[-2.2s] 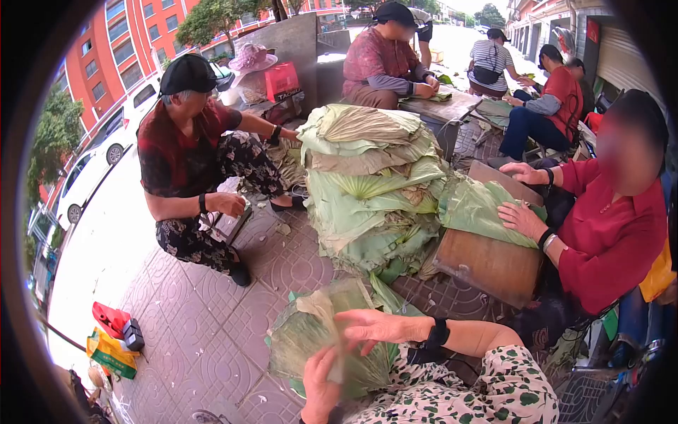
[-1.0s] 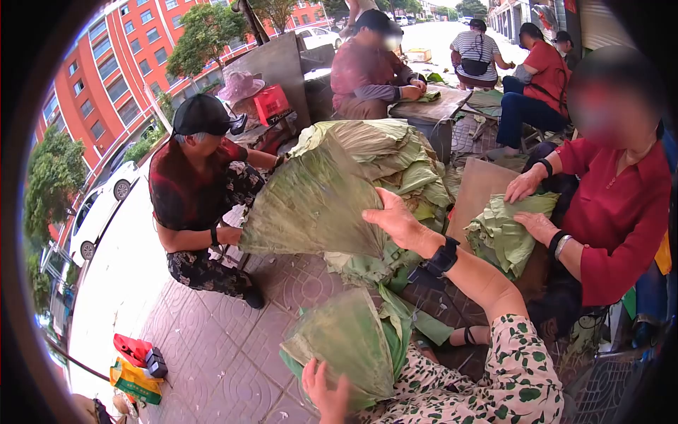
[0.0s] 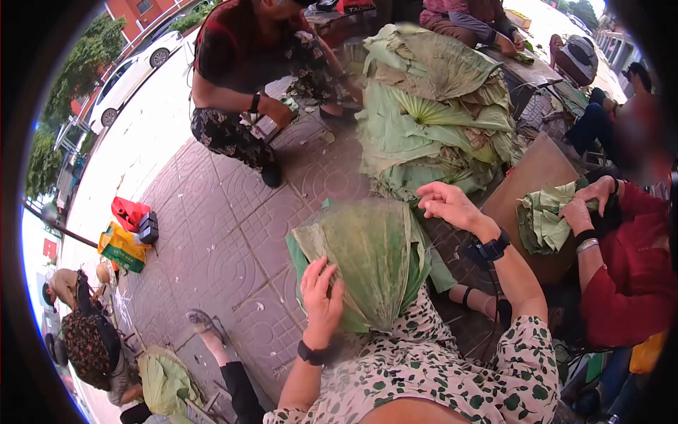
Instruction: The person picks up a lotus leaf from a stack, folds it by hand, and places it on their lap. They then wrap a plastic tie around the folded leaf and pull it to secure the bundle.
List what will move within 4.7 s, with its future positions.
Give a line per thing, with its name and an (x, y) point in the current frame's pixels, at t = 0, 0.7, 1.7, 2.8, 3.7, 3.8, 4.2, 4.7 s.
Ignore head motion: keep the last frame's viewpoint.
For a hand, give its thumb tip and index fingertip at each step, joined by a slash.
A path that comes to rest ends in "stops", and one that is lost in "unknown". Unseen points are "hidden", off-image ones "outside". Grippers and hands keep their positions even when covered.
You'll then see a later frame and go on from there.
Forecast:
olive-green folded lotus leaf: (366, 260) (366, 260) (339, 266) (419, 48) (400, 77) stops
fresh green lotus leaf with curled pale edge: hidden hidden hidden (364, 267) (364, 267) (365, 267) (353, 269) (333, 276)
left hand: (339, 283)/(334, 268) (331, 285)/(331, 269) (333, 287)/(329, 271) (333, 279)/(323, 262) (335, 283)/(327, 268) (337, 284)/(328, 270) (370, 306)/(353, 274) (354, 285)/(355, 280)
right hand: (427, 205)/(420, 194) (411, 275)/(400, 260) (365, 280)/(357, 244) (461, 61)/(472, 50) (403, 231)/(401, 223) (409, 221)/(406, 212) (396, 203)/(393, 183) (342, 224)/(335, 190)

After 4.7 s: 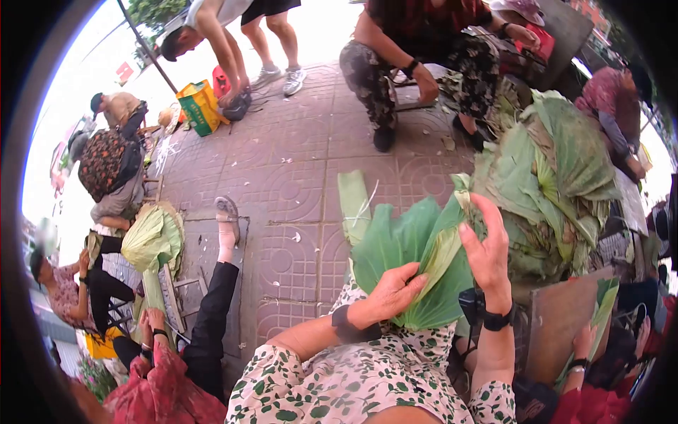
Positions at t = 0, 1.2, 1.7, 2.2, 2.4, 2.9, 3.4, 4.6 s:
fresh green lotus leaf with curled pale edge: (422, 260) (424, 227) (438, 214) (587, 106) (582, 119) (571, 135) stops
left hand: (425, 279)/(426, 275) (414, 277)/(416, 267) stops
right hand: (467, 224)/(478, 195) (476, 262)/(482, 232) (488, 230)/(489, 204) (618, 159)/(622, 155) (598, 179)/(600, 176) (479, 254)/(480, 240) (437, 277)/(441, 255) (443, 272)/(447, 253)

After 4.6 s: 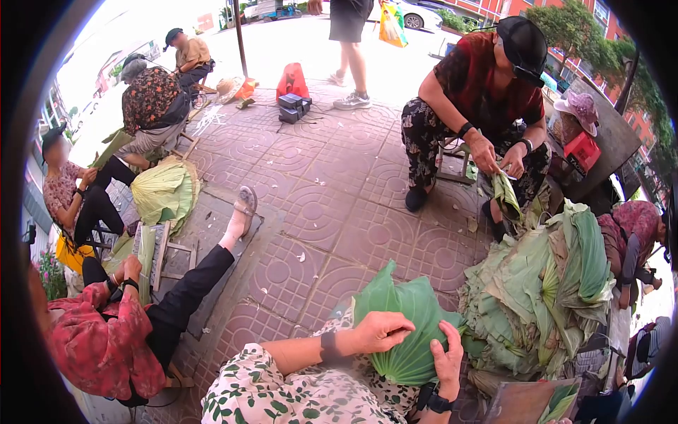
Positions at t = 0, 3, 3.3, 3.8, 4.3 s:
right hand: (432, 342)/(441, 326) (434, 342)/(442, 327) (435, 343)/(443, 327) (434, 342)/(442, 327) (501, 330)/(506, 311)

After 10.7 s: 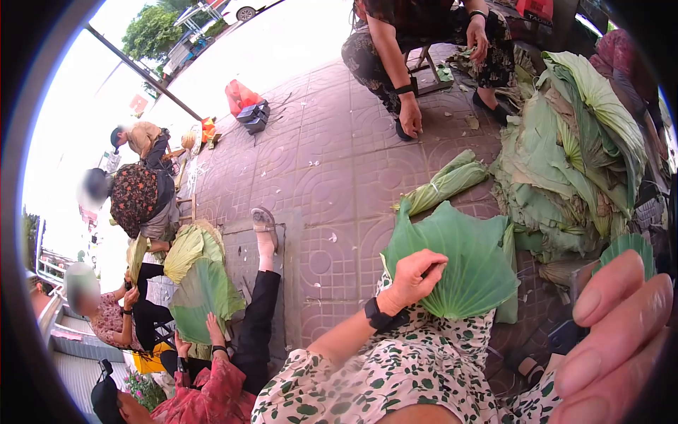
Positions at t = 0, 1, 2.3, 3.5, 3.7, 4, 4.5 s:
left hand: (441, 266)/(445, 260) (439, 267)/(442, 261) (443, 282)/(447, 276) (450, 297)/(452, 291) stops

